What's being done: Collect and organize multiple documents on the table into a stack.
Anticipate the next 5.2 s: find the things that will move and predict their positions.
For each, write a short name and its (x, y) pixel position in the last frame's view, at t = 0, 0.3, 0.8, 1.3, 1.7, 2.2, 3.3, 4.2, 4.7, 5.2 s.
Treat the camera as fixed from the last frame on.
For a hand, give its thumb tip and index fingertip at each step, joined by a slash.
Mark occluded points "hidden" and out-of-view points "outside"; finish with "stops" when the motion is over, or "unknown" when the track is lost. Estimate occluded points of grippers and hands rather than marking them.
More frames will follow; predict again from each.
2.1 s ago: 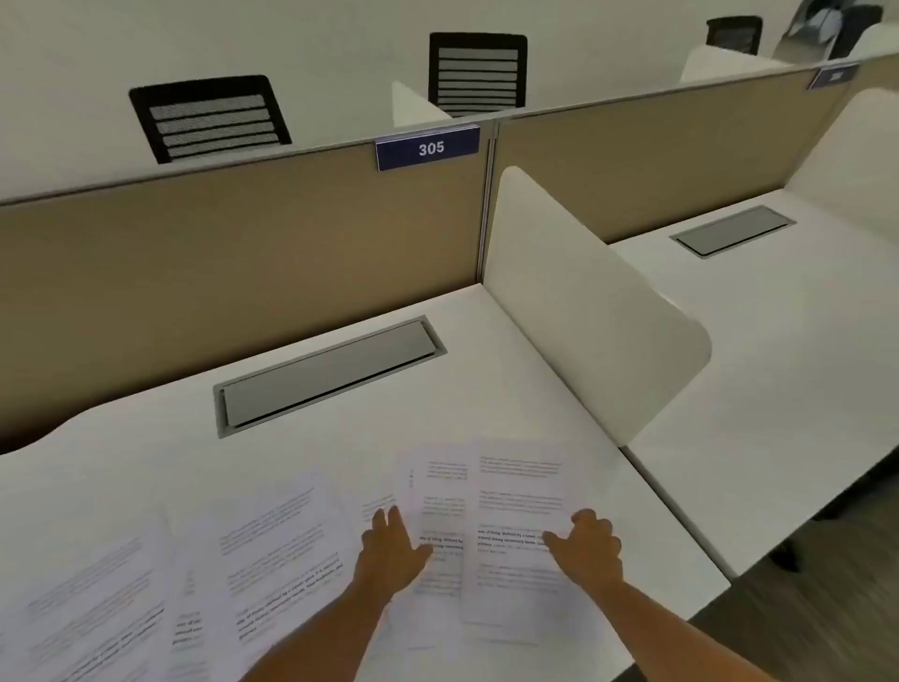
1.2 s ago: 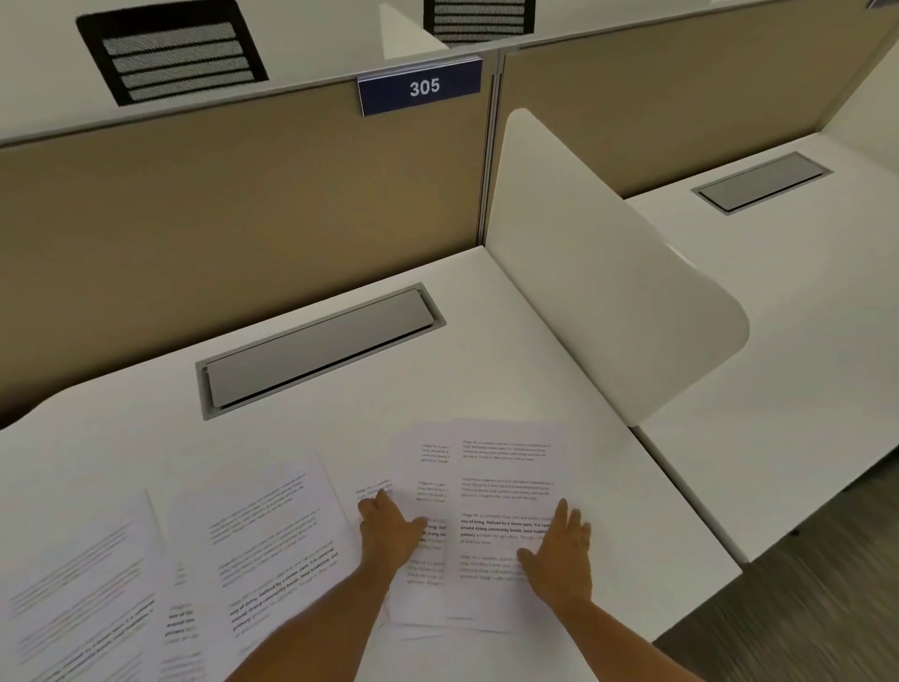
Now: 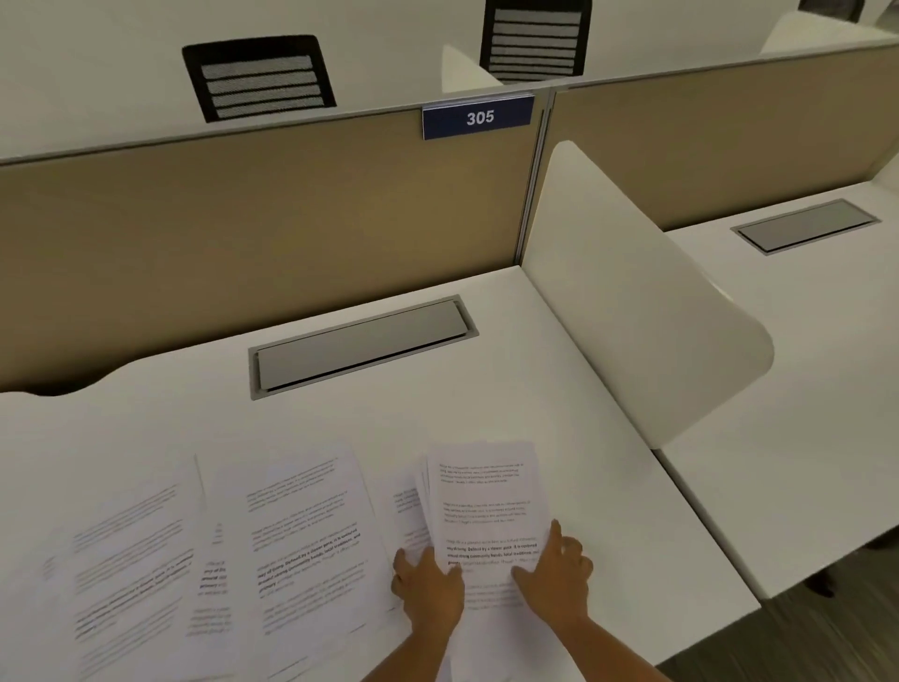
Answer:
stack of printed papers: (487, 548) (482, 550) (482, 547) (472, 543) (407, 547) (321, 563) (301, 547) (296, 552) (288, 556) (232, 604)
left hand: (456, 564)/(432, 549) (450, 575)/(426, 563) (458, 568)/(424, 562) (443, 550)/(407, 557) (364, 555)/(349, 534) (275, 583)/(268, 561) (261, 554)/(215, 565) (263, 571)/(249, 552) (239, 601)/(239, 566) (178, 639)/(166, 616)
right hand: (514, 562)/(560, 522) (507, 558)/(553, 526) (502, 558)/(520, 560) (514, 561)/(515, 529) (446, 562)/(451, 524) (363, 551)/(354, 535) (318, 537)/(358, 494) (314, 559)/(355, 536) (313, 529)/(347, 514) (272, 591)/(282, 550)

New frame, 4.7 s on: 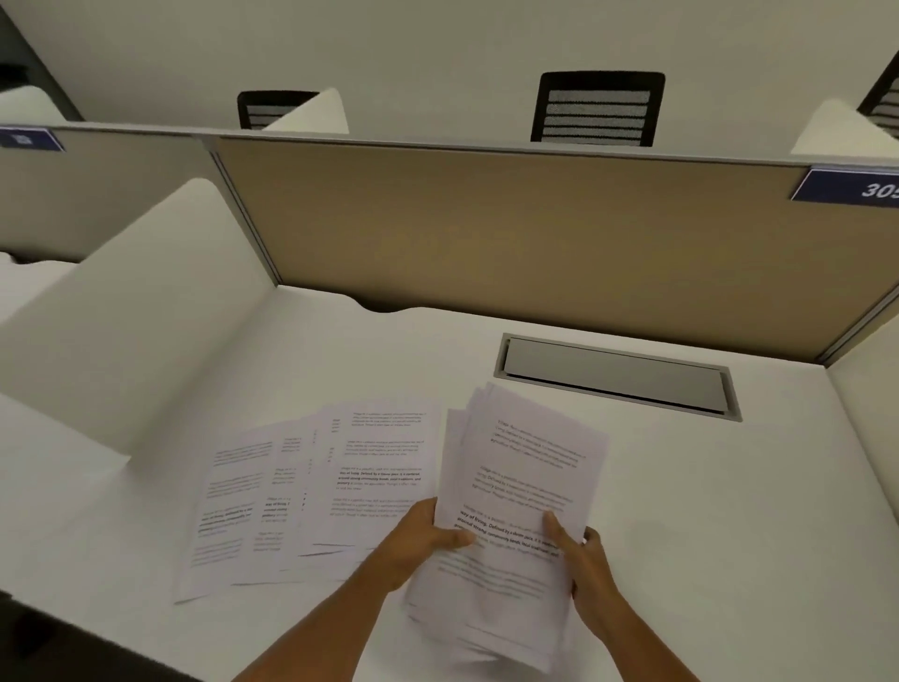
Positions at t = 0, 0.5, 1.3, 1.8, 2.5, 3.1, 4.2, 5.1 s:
stack of printed papers: (513, 527) (459, 535) (350, 484) (361, 480) (369, 481) (370, 478) (312, 499) (314, 508)
left hand: (479, 539)/(477, 510) (422, 535)/(415, 512) (314, 482)/(307, 475) (314, 474)/(301, 472) (331, 475)/(311, 467) (331, 479)/(333, 460) (281, 497)/(280, 480) (285, 501)/(276, 480)
right hand: (542, 518)/(559, 522) (494, 546)/(501, 517) (378, 479)/(379, 463) (391, 465)/(400, 467) (394, 475)/(408, 465) (390, 478)/(416, 469) (339, 501)/(330, 494) (335, 508)/(344, 487)

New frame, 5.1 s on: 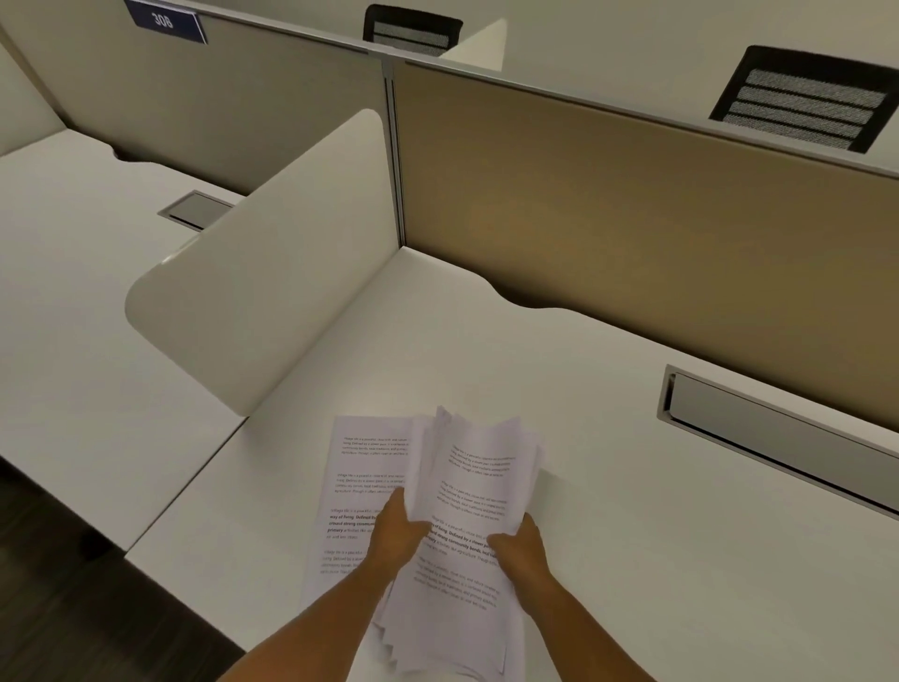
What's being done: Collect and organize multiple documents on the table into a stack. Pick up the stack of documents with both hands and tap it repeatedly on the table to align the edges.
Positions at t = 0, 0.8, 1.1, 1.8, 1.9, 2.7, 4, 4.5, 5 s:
stack of printed papers: (462, 541) (436, 534) (408, 540) (391, 525) (394, 521) (434, 503) (754, 661) (745, 681) outside
left hand: (433, 527)/(419, 495) (388, 540)/(389, 506) (364, 533)/(359, 502) (341, 510)/(332, 500) (344, 508)/(336, 503) (395, 484)/(390, 463) (687, 634)/(669, 597) (680, 627)/(667, 599) (687, 635)/(665, 595)
right hand: (488, 549)/(491, 520) (472, 544)/(480, 515) (444, 537)/(445, 509) (437, 521)/(431, 513) (433, 518)/(435, 506) (475, 500)/(481, 477) outside/(828, 672) outside outside

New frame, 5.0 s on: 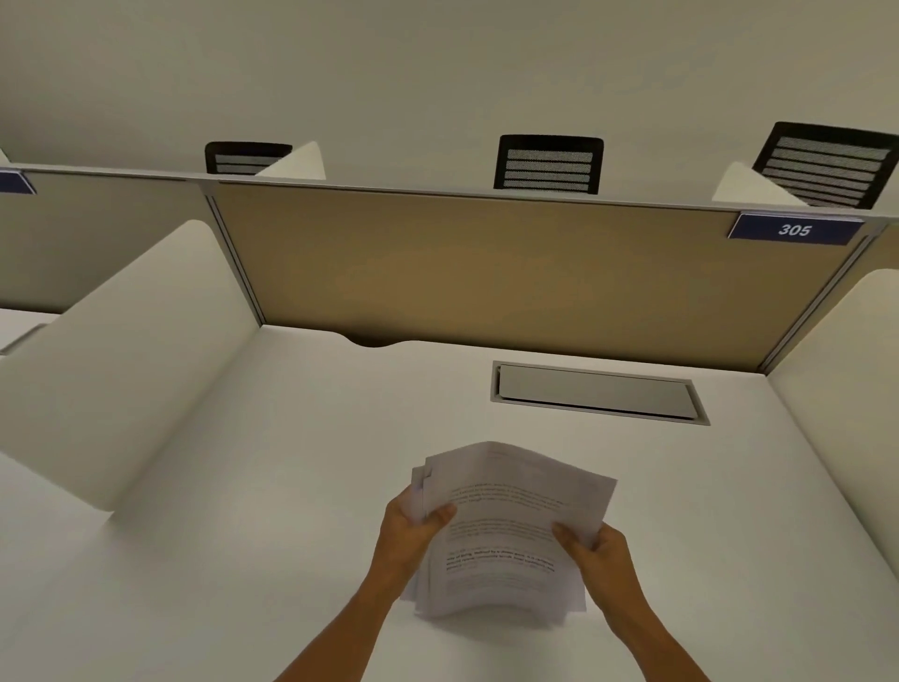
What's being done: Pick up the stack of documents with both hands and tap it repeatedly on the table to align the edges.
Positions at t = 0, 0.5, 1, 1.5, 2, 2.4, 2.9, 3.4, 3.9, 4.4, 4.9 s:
stack of printed papers: (504, 532) (506, 529) (502, 526) (506, 530) (505, 530) (500, 532) (502, 526) (514, 549) (494, 558) (489, 537) (485, 547)
left hand: (458, 506)/(447, 489) (474, 525)/(463, 498) (467, 516)/(457, 496) (478, 520)/(469, 502) (472, 506)/(464, 495) (468, 512)/(458, 498) (469, 497)/(453, 474) (463, 487)/(477, 481) (424, 527)/(423, 523) (427, 539)/(418, 524) (422, 557)/(422, 541)
right hand: (556, 527)/(553, 517) (547, 528)/(544, 521) (545, 523)/(545, 511) (539, 521)/(543, 515) (542, 530)/(541, 523) (532, 539)/(534, 526) (540, 527)/(538, 529) (527, 519)/(511, 514) (573, 569)/(571, 545) (550, 570)/(558, 566) (549, 577)/(552, 565)

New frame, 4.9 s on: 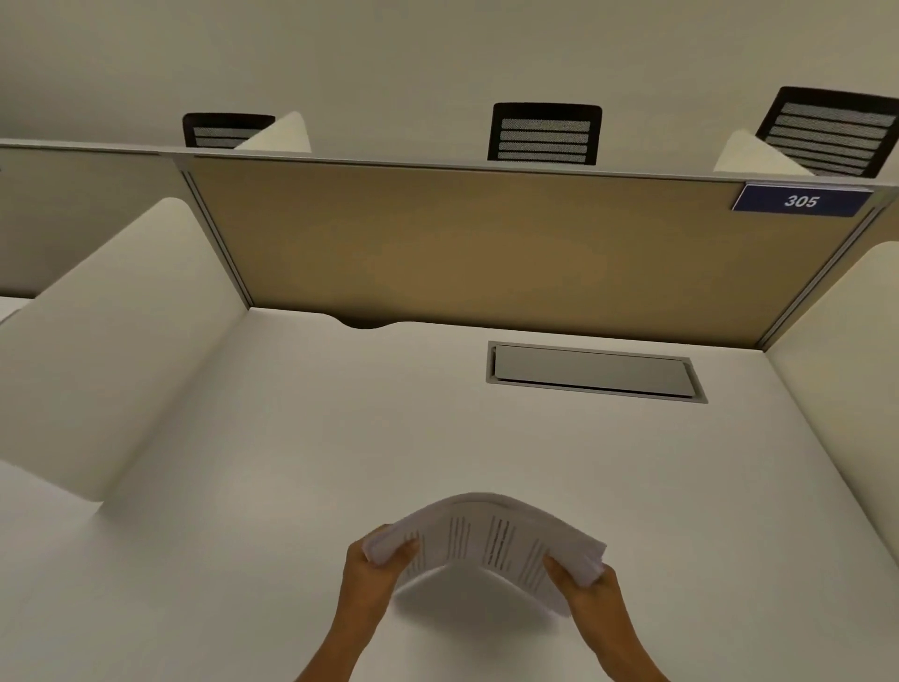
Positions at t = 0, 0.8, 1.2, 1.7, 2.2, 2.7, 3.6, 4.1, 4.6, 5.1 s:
stack of printed papers: (482, 534) (483, 541) (484, 553) (488, 535) (485, 535) (486, 535) (486, 540) (486, 532) (486, 541) (491, 532)
left hand: (418, 545)/(417, 530) (412, 548)/(405, 523) (409, 546)/(398, 512) (427, 550)/(417, 527) (418, 523)/(414, 516) (404, 509)/(418, 514) (417, 552)/(423, 543) (419, 555)/(423, 538) (417, 555)/(416, 539) (393, 522)/(384, 501)
right hand: (547, 562)/(550, 550) (546, 560)/(555, 547) (548, 566)/(551, 530) (551, 549)/(550, 539) (551, 545)/(555, 523) (562, 521)/(556, 523) (550, 563)/(556, 554) (547, 570)/(552, 551) (553, 571)/(553, 573) (567, 526)/(561, 524)

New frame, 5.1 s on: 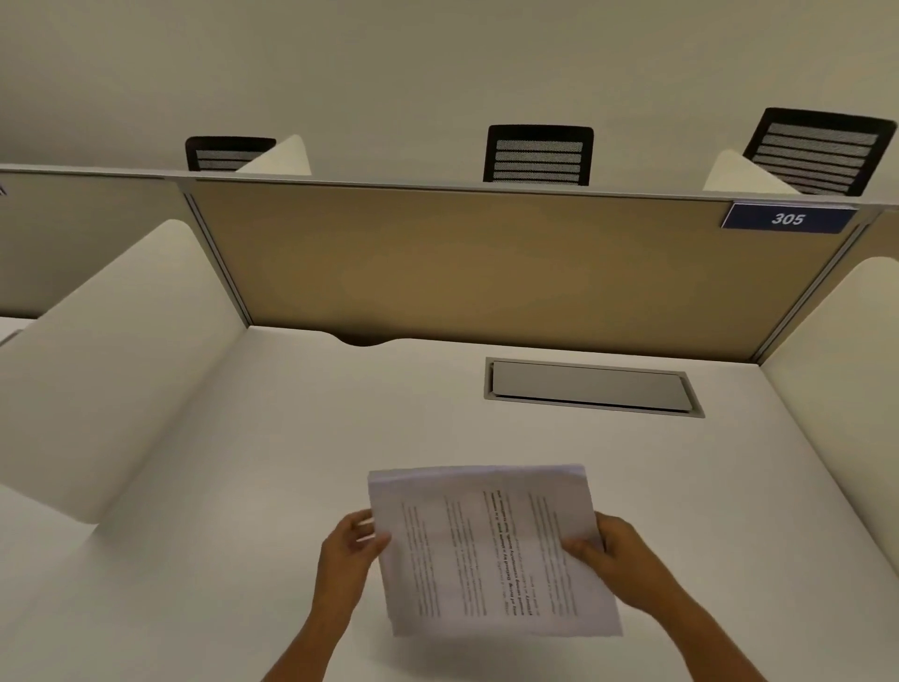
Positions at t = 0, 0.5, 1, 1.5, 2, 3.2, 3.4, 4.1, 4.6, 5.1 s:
stack of printed papers: (489, 551) (514, 566) (512, 547) (498, 533) (492, 533) (494, 541) (496, 540) (490, 541) (492, 537) (500, 550)
left hand: (391, 542)/(381, 520) (502, 516)/(510, 477) (477, 501)/(482, 495) (457, 512)/(462, 507) (454, 527)/(460, 517) (453, 543)/(453, 525) (451, 547)/(455, 532) (441, 564)/(449, 551) (433, 519)/(371, 450) (432, 510)/(442, 509)
right hand: (565, 544)/(560, 542) (547, 511)/(530, 510) (602, 478)/(579, 477) (544, 528)/(534, 513) (531, 539)/(520, 537) (539, 557)/(534, 542) (538, 556)/(533, 555) (541, 568)/(530, 566) (543, 526)/(541, 547) (549, 523)/(542, 528)

